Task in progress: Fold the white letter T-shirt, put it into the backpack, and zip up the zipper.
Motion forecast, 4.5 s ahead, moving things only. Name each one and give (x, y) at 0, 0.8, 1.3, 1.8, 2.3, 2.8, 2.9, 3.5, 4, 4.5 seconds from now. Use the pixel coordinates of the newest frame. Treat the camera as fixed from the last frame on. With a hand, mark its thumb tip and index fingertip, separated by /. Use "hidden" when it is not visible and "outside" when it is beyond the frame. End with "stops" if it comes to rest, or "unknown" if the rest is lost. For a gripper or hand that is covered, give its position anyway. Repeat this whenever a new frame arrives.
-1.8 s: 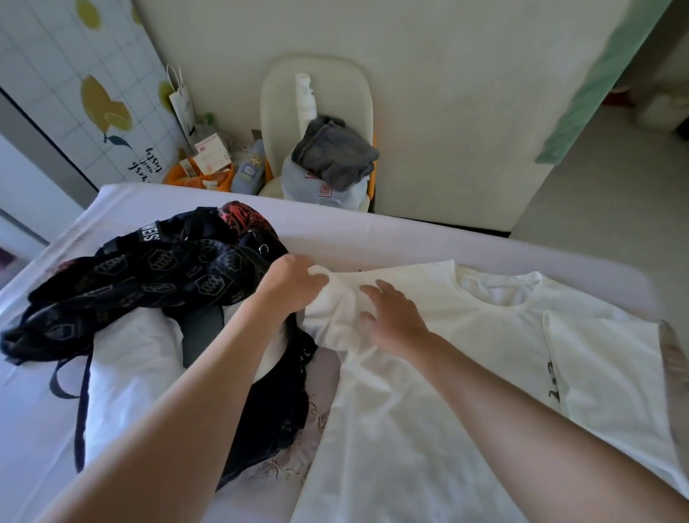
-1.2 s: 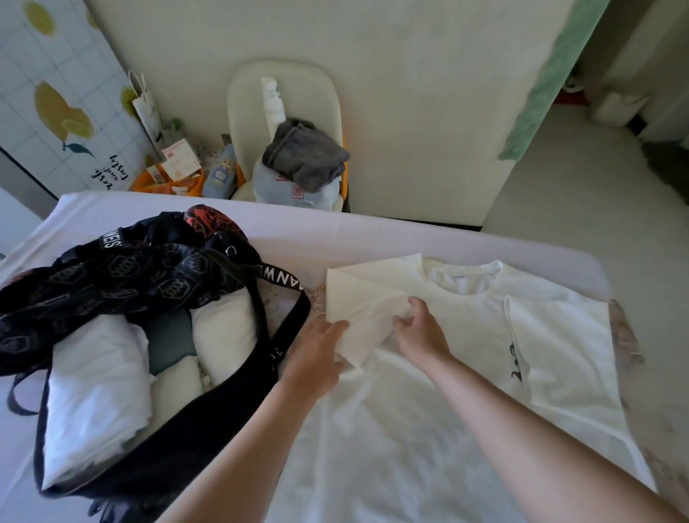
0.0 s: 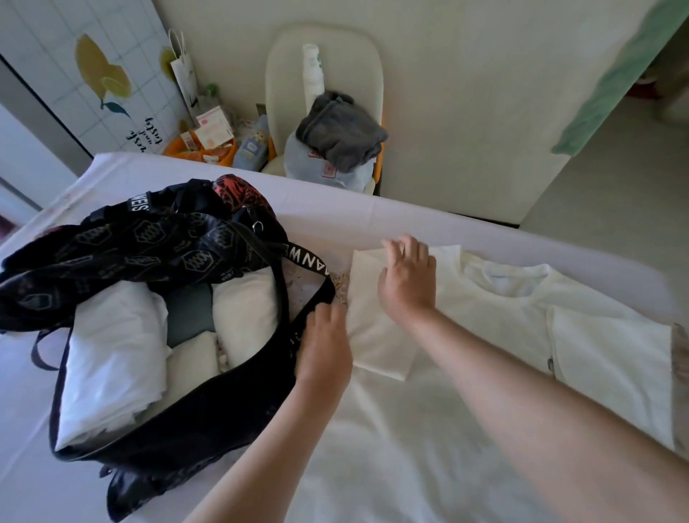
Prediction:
white letter T-shirt: (479, 415) (495, 493) outside outside (499, 464) (504, 360) (499, 359) (480, 402) outside outside
left hand: (335, 334)/(344, 317) (310, 477)/(311, 422) outside outside (356, 357)/(362, 358) (414, 342)/(415, 313) (404, 404)/(405, 361) (333, 433)/(357, 440) outside (335, 410)/(358, 393)
right hand: (391, 275)/(386, 249) (369, 501)/(373, 453) outside outside (591, 458)/(611, 471) (490, 394)/(492, 344) (476, 436)/(479, 367) (529, 492)/(482, 430) outside (509, 491)/(521, 463)

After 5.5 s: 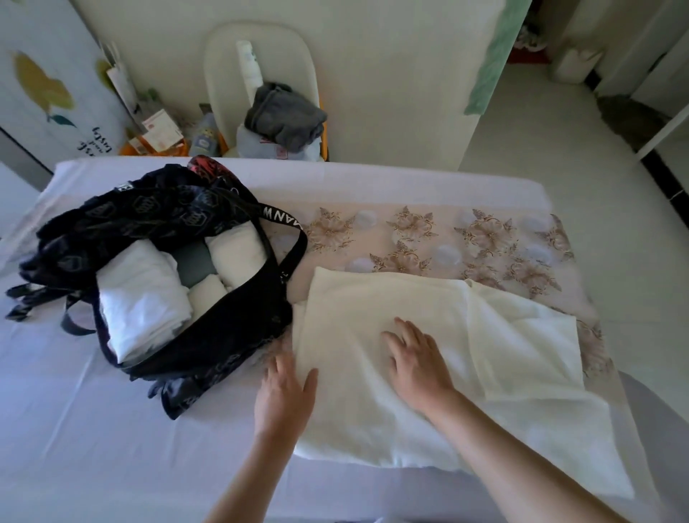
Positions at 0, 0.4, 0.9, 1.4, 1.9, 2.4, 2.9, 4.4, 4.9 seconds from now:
white letter T-shirt: (441, 372) (426, 391) (429, 393) (427, 380) (430, 377) (421, 372) (425, 372) (401, 378) (398, 375)
left hand: (311, 376)/(291, 362) (271, 414)/(266, 401) (407, 376)/(421, 351) (438, 299)/(438, 284) (431, 285)/(427, 285) (460, 355)/(456, 327) (487, 415)/(488, 371) (393, 356)/(419, 347) (406, 323)/(401, 291)
right hand: (395, 364)/(388, 343) (373, 419)/(380, 382) (508, 429)/(495, 392) (570, 335)/(571, 307) (542, 309)/(550, 305) (509, 357)/(518, 330) (528, 405)/(550, 377) (476, 386)/(469, 359) (471, 367)/(464, 312)

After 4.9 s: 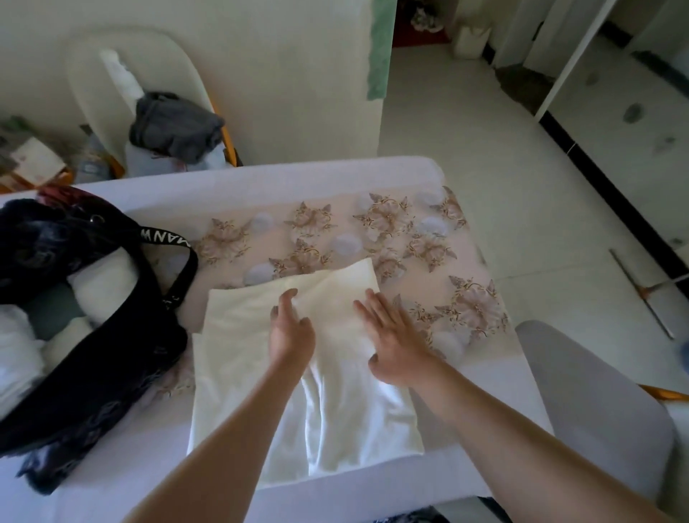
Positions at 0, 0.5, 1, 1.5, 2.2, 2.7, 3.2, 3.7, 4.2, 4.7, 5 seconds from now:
white letter T-shirt: (301, 377) (305, 373) (306, 368) (304, 374) (324, 386) (338, 383) (335, 374) (335, 372) (332, 386) (322, 394) (325, 370)
left hand: (304, 323)/(295, 290) (330, 328)/(322, 300) (305, 374)/(310, 347) (233, 452)/(219, 441) (367, 473)/(362, 411) (322, 358)/(332, 330) (319, 323)/(320, 296) (325, 387)/(326, 361) (308, 496)/(319, 448) (306, 435)/(301, 442) (301, 379)/(297, 360)
right hand: (375, 352)/(359, 299) (349, 314)/(357, 278) (326, 361)/(323, 327) (298, 438)/(300, 388) (365, 378)/(358, 392) (353, 361)/(362, 323) (362, 313)/(366, 284) (340, 389)/(332, 361) (335, 459)/(340, 410) (373, 445)/(367, 439) (371, 374)/(376, 382)

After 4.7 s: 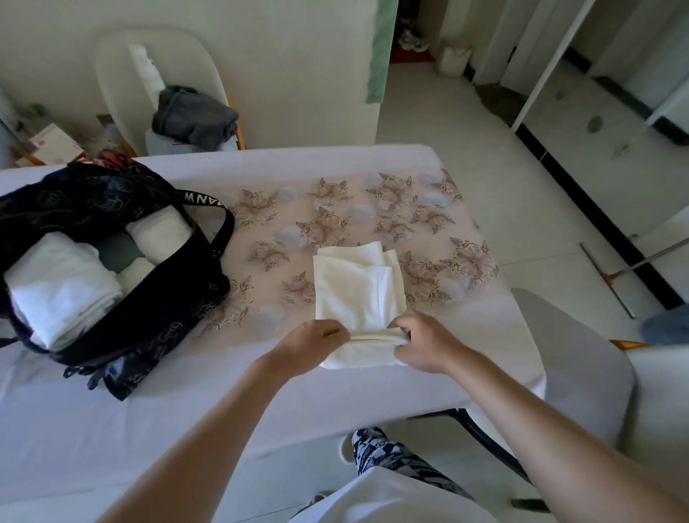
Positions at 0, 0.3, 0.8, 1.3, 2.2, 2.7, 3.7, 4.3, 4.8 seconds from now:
white letter T-shirt: (360, 307) (360, 293) (357, 280) (353, 277) (358, 277) (360, 270) (349, 272) (342, 336) (355, 332)
left hand: (350, 335)/(345, 343) (341, 300)/(336, 287) (361, 332)/(357, 290) (316, 337)/(332, 290) (343, 306)/(337, 282) (327, 239)/(326, 246) (342, 259)/(322, 246) (326, 308)/(308, 288) (326, 319)/(325, 296)
right hand: (402, 347)/(396, 344) (397, 296)/(402, 300) (390, 269)/(399, 268) (369, 289)/(363, 274) (397, 292)/(383, 280) (384, 237)/(384, 253) (360, 260)/(360, 244) (334, 332)/(338, 298) (336, 322)/(335, 274)

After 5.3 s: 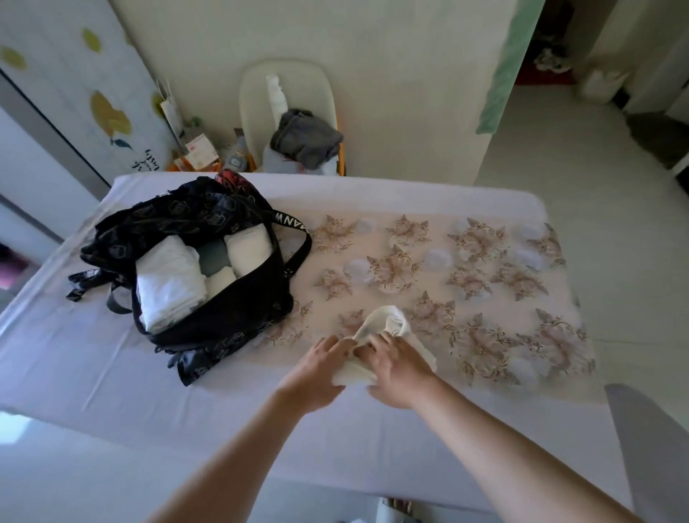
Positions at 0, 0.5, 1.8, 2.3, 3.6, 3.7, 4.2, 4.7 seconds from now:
white letter T-shirt: (382, 347) (378, 388) (220, 238) (221, 257) (196, 247) (206, 250) (213, 249) (202, 260)
left hand: (347, 383)/(358, 344) (353, 381)/(358, 359) (192, 223)/(181, 196) (163, 257)/(177, 245) (197, 246)/(204, 239) (210, 264)/(211, 244) (227, 289)/(237, 252) (201, 259)/(213, 267)
right hand: (366, 387)/(364, 356) (397, 345)/(385, 347) (237, 236)/(238, 217) (228, 253)/(239, 237) (213, 238)/(222, 231) (227, 245)/(239, 238) (267, 278)/(259, 287) (222, 263)/(228, 270)

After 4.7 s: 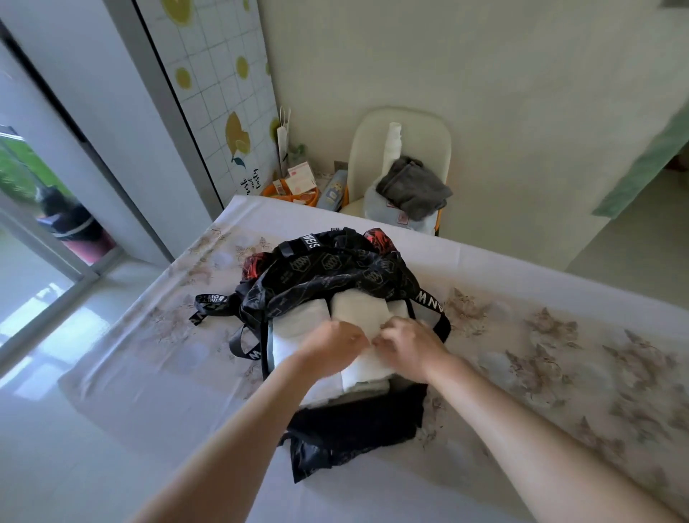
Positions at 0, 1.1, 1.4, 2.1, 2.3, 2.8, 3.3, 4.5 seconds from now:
white letter T-shirt: (363, 336) (386, 381) hidden hidden hidden hidden hidden hidden
black and red patterned backpack: (339, 345) (341, 343) (345, 341) (335, 328) (338, 329) (336, 333) (343, 334) (351, 355)
left hand: (364, 337)/(368, 345) (368, 314)/(368, 308) (384, 373)/(386, 342) (371, 272)/(383, 258) (381, 277)/(389, 285) (415, 311)/(407, 296) (424, 325)/(429, 307) (390, 419)/(386, 395)
right hand: (377, 341)/(375, 346) (416, 345)/(412, 345) (443, 342)/(412, 339) (409, 287)/(406, 289) (405, 292)/(403, 289) (441, 306)/(436, 303) (457, 355)/(462, 373) (434, 410)/(419, 397)

